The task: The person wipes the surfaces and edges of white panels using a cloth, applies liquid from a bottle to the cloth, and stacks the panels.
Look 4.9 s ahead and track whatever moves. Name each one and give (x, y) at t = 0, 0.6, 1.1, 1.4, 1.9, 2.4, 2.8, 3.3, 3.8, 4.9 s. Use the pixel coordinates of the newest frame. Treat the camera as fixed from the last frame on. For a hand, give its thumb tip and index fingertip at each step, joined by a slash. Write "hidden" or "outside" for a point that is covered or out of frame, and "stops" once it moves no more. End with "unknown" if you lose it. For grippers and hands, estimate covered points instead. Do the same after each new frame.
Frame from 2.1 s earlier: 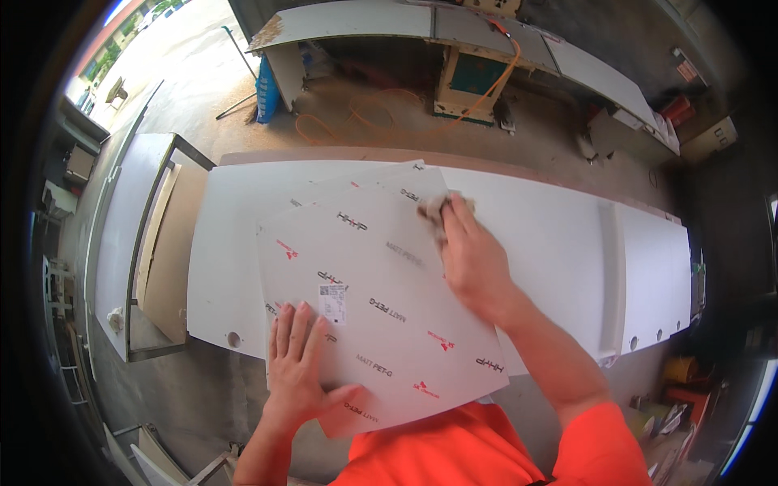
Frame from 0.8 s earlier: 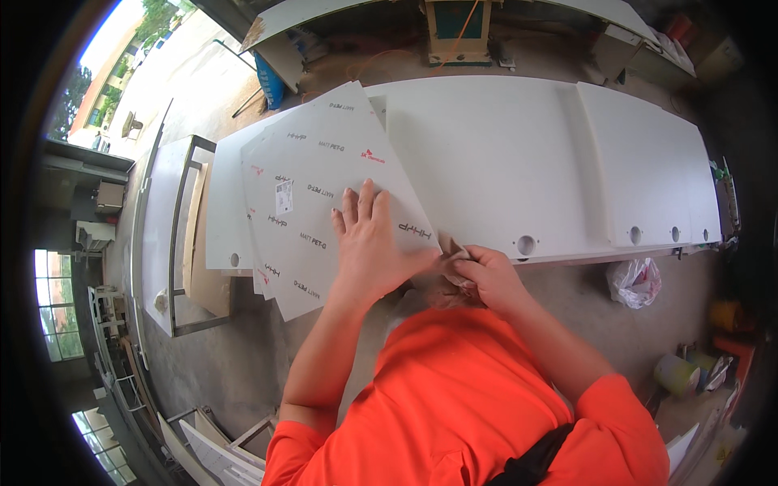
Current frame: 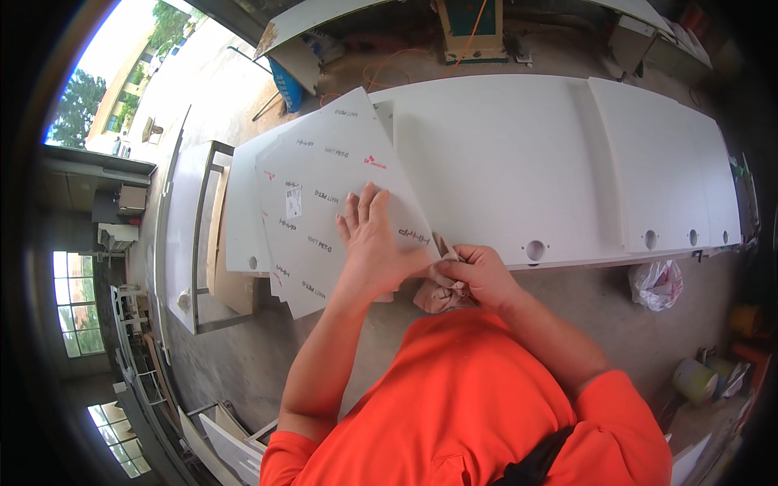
beige wiping cloth: (441, 286) (441, 285) (440, 282) (447, 283) (443, 282) (445, 280) (441, 277) (435, 296) (441, 290) (490, 279)
white panel with printed film: (340, 198) (340, 196) (340, 197) (340, 198) (341, 198) (336, 198) (328, 202) (329, 202) (323, 202) (316, 200)
left hand: (419, 253)/(379, 194) (424, 255)/(384, 193) (404, 238)/(380, 197) (431, 257)/(421, 252) (421, 251)/(411, 249) (427, 247)/(414, 251) (412, 239)/(410, 240) (428, 259)/(422, 254) (421, 234)/(424, 234) (415, 223)/(417, 224)
right hand: (442, 264)/(435, 267) (443, 261)/(442, 272) (442, 261)/(442, 271) (443, 262)/(451, 271) (443, 263)/(445, 269) (444, 261)/(449, 269) (453, 254)/(449, 265) (457, 268)/(445, 282) (460, 265)/(447, 274) (504, 260)/(499, 265)

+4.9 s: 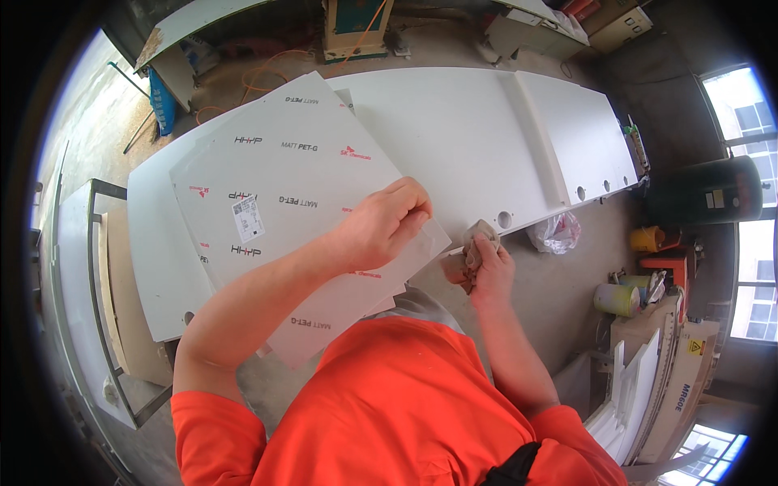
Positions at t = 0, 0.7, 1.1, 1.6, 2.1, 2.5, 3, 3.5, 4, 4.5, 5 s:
beige wiping cloth: (469, 255) (409, 290) (460, 261) (441, 290) (421, 211) (407, 241) (403, 262) (559, 211) (552, 164) (519, 133) (499, 79)
white panel with printed film: (304, 207) (300, 209) (305, 206) (304, 209) (291, 211) (280, 211) (283, 210) (294, 190) stops
left hand: (416, 214)/(420, 214) (414, 214)/(420, 215) (415, 213)/(420, 213) (465, 245)/(459, 241) (393, 315)/(407, 286) (240, 290)/(214, 269) (236, 268)/(209, 240) (235, 337)/(242, 339) (545, 241)/(538, 226) (562, 216)/(555, 192) (560, 218)/(556, 193)
right hand: (479, 234)/(474, 241) (423, 279)/(427, 279) (475, 244)/(476, 258) (445, 241)/(440, 241) (401, 222)/(401, 211) (397, 257)/(410, 241) (369, 270)/(381, 235) (577, 179)/(567, 180) (558, 182)/(553, 153) (524, 140)/(512, 104) (507, 96)/(506, 67)

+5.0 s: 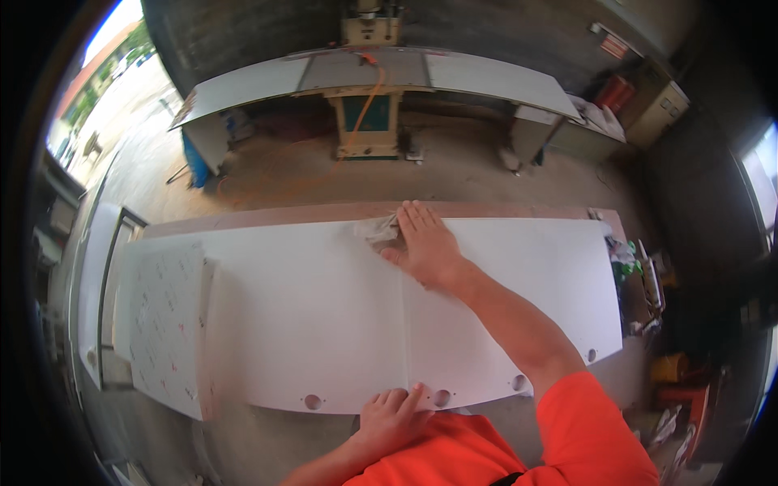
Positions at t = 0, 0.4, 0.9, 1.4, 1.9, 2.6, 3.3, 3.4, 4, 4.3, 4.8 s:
beige wiping cloth: (383, 232) (431, 256) (508, 204) (527, 289) (521, 218) (491, 349) (426, 399) (429, 394) (447, 397) (447, 385) (480, 364)
white panel with printed film: (474, 310) (469, 310) (472, 309) (484, 304) (500, 308) (500, 324) (472, 340) (472, 341) (474, 365) (492, 367) (478, 454)
left hand: (428, 412)/(419, 387) (436, 367)/(424, 340) (447, 319)/(439, 280) (443, 317)/(436, 280) (442, 313)/(437, 277) (429, 299)/(431, 271) (445, 294)/(446, 268) (445, 294)/(445, 267) (439, 293)/(440, 269) (444, 292)/(444, 267) (459, 327)/(449, 298)
right hand: (386, 256)/(403, 211) (433, 291)/(455, 247) (467, 231)/(506, 206) (505, 338)/(541, 305) (484, 233)/(521, 207) (474, 375)/(491, 350) (399, 407)/(429, 374) (416, 403)/(448, 369) (446, 427)/(447, 384) (415, 434)/(399, 396) (508, 359)/(512, 326)

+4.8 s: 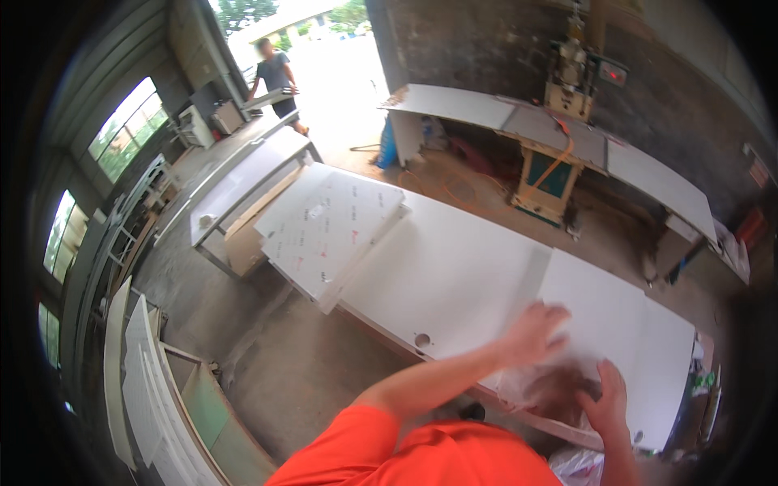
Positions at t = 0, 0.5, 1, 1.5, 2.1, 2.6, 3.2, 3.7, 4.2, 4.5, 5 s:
beige wiping cloth: (557, 391) (568, 393) (566, 377) (554, 346) (560, 356) (557, 348) (527, 318) (566, 340) (529, 356) (528, 357) (559, 279)
left hand: (563, 344)/(567, 319) (544, 391)/(551, 369) (558, 376)/(558, 365) (544, 346)/(547, 338) (551, 358)/(553, 354) (537, 348)/(541, 348) (183, 434)/(179, 448) (434, 414)/(435, 417) (548, 430)/(567, 412) stops
right hand: (579, 398)/(597, 371) (592, 387)/(594, 377) (595, 383)/(594, 380) (577, 377)/(597, 349) (562, 373)/(561, 359) (562, 354)/(559, 351) (524, 325)/(518, 312) (580, 324)/(590, 302) (494, 362)/(495, 332) (492, 364)/(495, 329) (525, 292)/(539, 256)

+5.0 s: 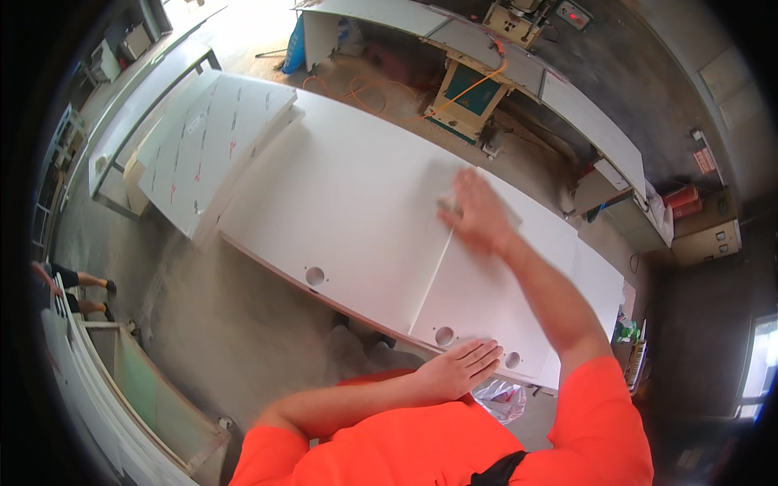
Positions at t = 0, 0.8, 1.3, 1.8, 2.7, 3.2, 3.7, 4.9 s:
beige wiping cloth: (480, 204) (543, 239) (515, 314) (592, 330) (496, 198) (539, 345) (450, 359) (525, 374)
white panel with printed film: (501, 279) (521, 280) (496, 271) (557, 307) (518, 285) (521, 290) (520, 289) (509, 298)
left hand: (473, 380)/(494, 358) (467, 381)/(482, 350) (396, 254)/(398, 242) (491, 381)/(510, 329) (446, 375)/(478, 336) (445, 369)/(477, 334) (463, 268)/(473, 256) (437, 324)/(429, 281)
right hand: (438, 215)/(457, 174) (505, 229)/(526, 209) (512, 301)/(522, 285) (603, 310)/(593, 299) (479, 202)/(498, 182) (519, 355)/(555, 339) (400, 387)/(427, 350) (528, 378)/(539, 367)

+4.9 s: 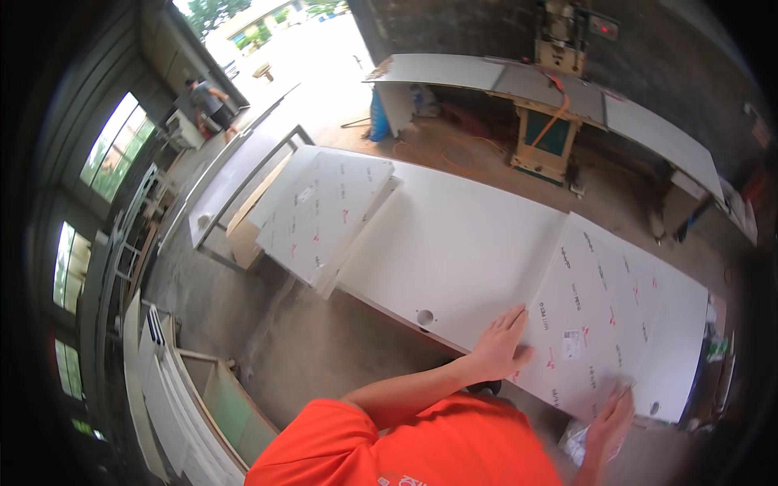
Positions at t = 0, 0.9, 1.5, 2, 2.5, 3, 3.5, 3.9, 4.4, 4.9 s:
beige wiping cloth: (611, 396) (365, 279) (561, 277) (583, 214) (597, 237) (594, 248) (639, 255) (611, 251) (626, 250) (567, 290)
white panel with printed film: (590, 318) (328, 213) (320, 206) stops
left hand: (528, 350)/(520, 312) (297, 218)/(285, 209) (381, 269)/(385, 249) (535, 371)/(547, 325) (532, 369)/(540, 327) (532, 369)/(539, 328) (530, 372)/(538, 330) (530, 370)/(538, 326) (534, 370)/(536, 305) (534, 368)/(537, 302)
right hand: (614, 400)/(625, 388) (357, 261)/(374, 262) (537, 283)/(552, 267) (543, 224)/(563, 201) (566, 248)/(594, 224) (574, 252)/(589, 243) (613, 240)/(631, 237) (583, 259)/(614, 243) (581, 288)/(611, 265) (551, 327)/(563, 300)

